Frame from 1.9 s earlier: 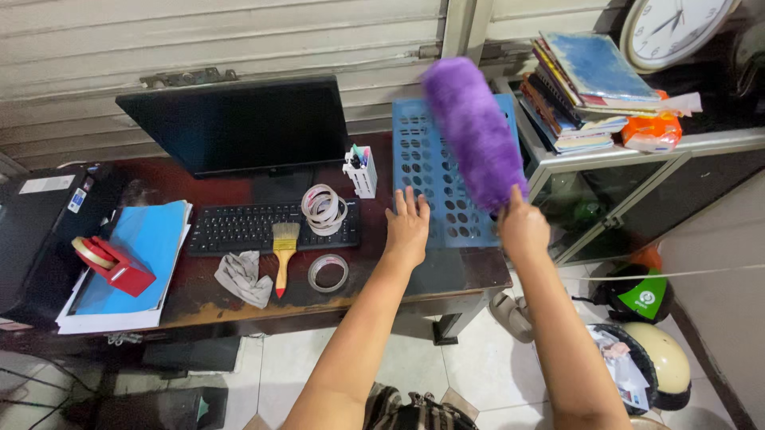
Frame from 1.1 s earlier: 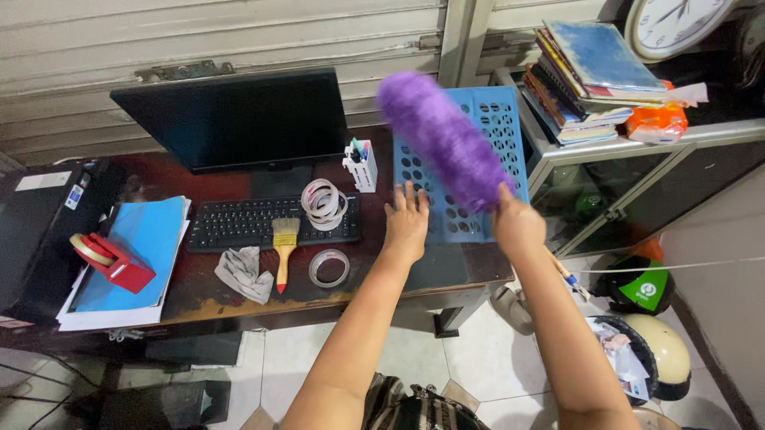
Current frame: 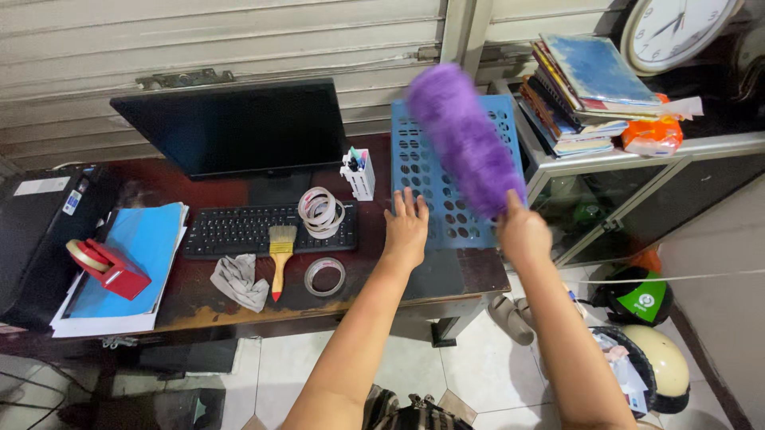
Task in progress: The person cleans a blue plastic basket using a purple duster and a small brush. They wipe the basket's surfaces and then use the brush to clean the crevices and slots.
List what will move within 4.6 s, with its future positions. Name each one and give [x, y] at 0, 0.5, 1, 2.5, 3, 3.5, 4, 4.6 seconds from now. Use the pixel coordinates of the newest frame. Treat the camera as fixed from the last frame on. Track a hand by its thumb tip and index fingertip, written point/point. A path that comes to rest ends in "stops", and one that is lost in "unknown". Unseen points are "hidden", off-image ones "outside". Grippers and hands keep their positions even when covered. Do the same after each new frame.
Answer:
purple fluffy duster: [466, 141] [448, 148] [414, 174] [460, 195] [460, 206] [491, 168] [467, 193] [528, 173]
blue perforated plastic basket: [457, 172] [456, 173] [457, 174] [470, 210] stops
left hand: [412, 242]/[419, 196] [410, 243]/[418, 196] [416, 235]/[419, 200] [431, 274]/[442, 246] [433, 284]/[445, 253] [471, 228]/[456, 196] [461, 239]/[453, 210] [465, 232]/[464, 203]
right hand: [501, 214]/[510, 193] [489, 220]/[498, 194] [476, 232]/[476, 207] [498, 279]/[511, 256] [496, 286]/[505, 263] [505, 264]/[511, 250] [499, 282]/[509, 259] [529, 261]/[536, 247]

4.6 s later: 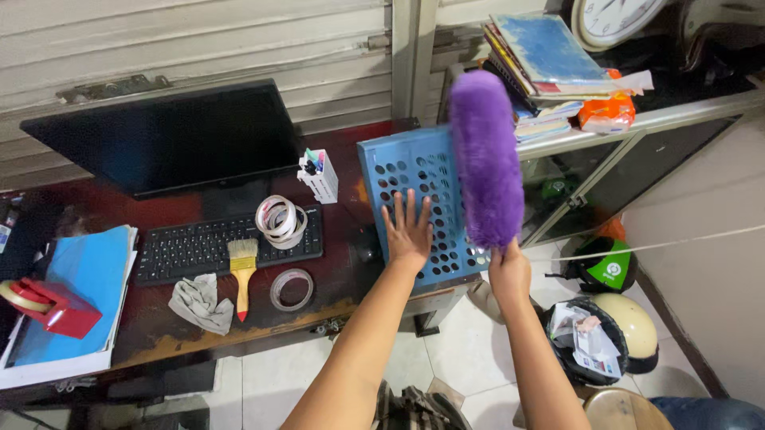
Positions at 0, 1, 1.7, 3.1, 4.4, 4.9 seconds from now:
purple fluffy duster: [486, 160] [427, 179] [413, 187] [455, 216] stops
left hand: [431, 225]/[427, 196] [430, 234]/[422, 210] [433, 235]/[428, 206] [422, 234]/[417, 205] stops
right hand: [495, 249]/[501, 234] [478, 256]/[486, 233] [469, 266]/[474, 242] [491, 295]/[498, 277] [494, 299]/[500, 279] [490, 302]/[494, 279]

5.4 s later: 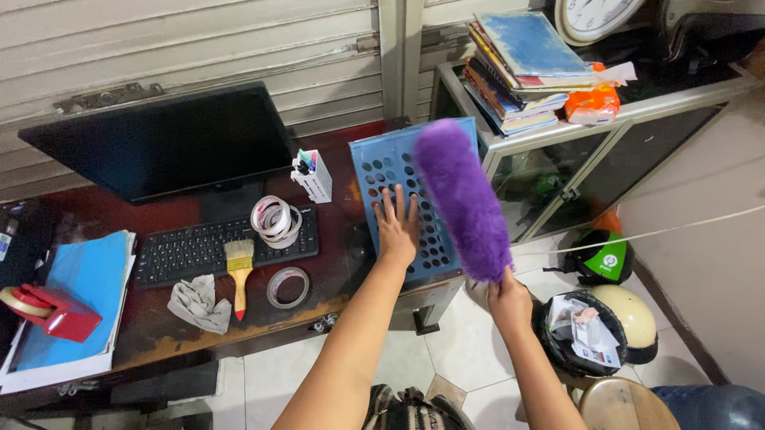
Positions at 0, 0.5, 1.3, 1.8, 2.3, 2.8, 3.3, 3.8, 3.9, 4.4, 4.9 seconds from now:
purple fluffy duster: [464, 201] [422, 208] [446, 193] [443, 195] [428, 195] [421, 203] [439, 194] [421, 205] [438, 199] [435, 194] [444, 195]
left hand: [418, 220]/[412, 191] [425, 228]/[413, 198] [420, 228]/[414, 196] [417, 231]/[415, 196] [420, 235]/[412, 201] [423, 231]/[412, 201] [421, 227]/[411, 198] [426, 235]/[416, 203] [423, 230]/[415, 200] [420, 230]/[412, 209] [420, 229]/[413, 197]
right hand: [491, 281]/[498, 266] [476, 280]/[480, 258] [487, 272]/[493, 251] [475, 274]/[483, 255] [463, 269]/[472, 252] [460, 276]/[467, 264] [466, 269]/[473, 260] [461, 278]/[465, 260] [464, 274]/[471, 263] [464, 273]/[472, 260] [473, 271]/[478, 259]

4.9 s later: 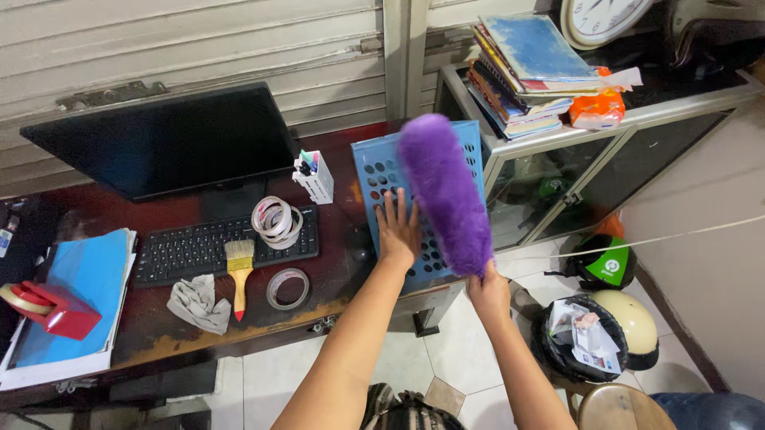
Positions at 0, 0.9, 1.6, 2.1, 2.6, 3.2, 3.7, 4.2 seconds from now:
purple fluffy duster: [446, 196] [425, 217] [428, 207] [432, 199] [429, 206] [420, 207] [449, 192] [432, 195]
left hand: [421, 229]/[415, 197] [421, 243]/[408, 208] [421, 247]/[410, 216] stops

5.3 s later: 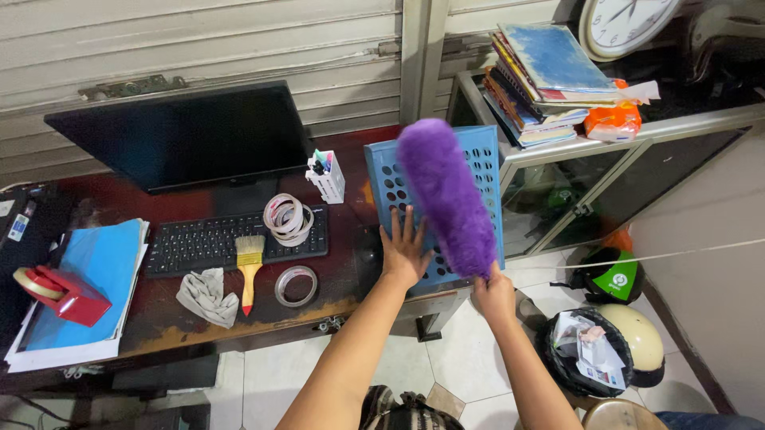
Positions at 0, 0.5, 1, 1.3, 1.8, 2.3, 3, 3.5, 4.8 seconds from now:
purple fluffy duster: [447, 198] [458, 193] [440, 203] [425, 208] [459, 191] [422, 206] [433, 203] [436, 197] [432, 204]

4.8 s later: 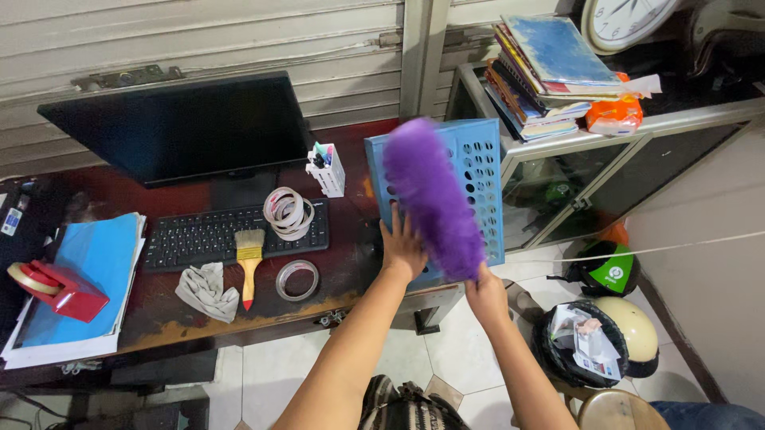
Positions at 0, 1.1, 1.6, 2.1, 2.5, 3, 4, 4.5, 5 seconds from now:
purple fluffy duster: [434, 198] [460, 199] [437, 227] [495, 185] [489, 104] [468, 65] [483, 47] [480, 117] [422, 142]
blue perforated plastic basket: [438, 199] [439, 202] [437, 202] [432, 201] [437, 202] [439, 205] [446, 109] [453, 129] [447, 114]
left hand: [427, 250]/[421, 220] [434, 246]/[425, 211] [429, 253]/[420, 219] [425, 252]/[422, 216] [383, 171]/[388, 172] [384, 140]/[387, 158] [405, 175]/[385, 127] [406, 183]/[387, 153] [397, 171]/[384, 146]
right hand: [468, 278]/[473, 261] [482, 282]/[488, 267] [478, 296]/[487, 285] [499, 267]/[509, 254] [501, 197]/[509, 181] [486, 133]/[499, 129] [487, 150]/[494, 147] [488, 217]/[498, 197] [469, 239]/[475, 209]

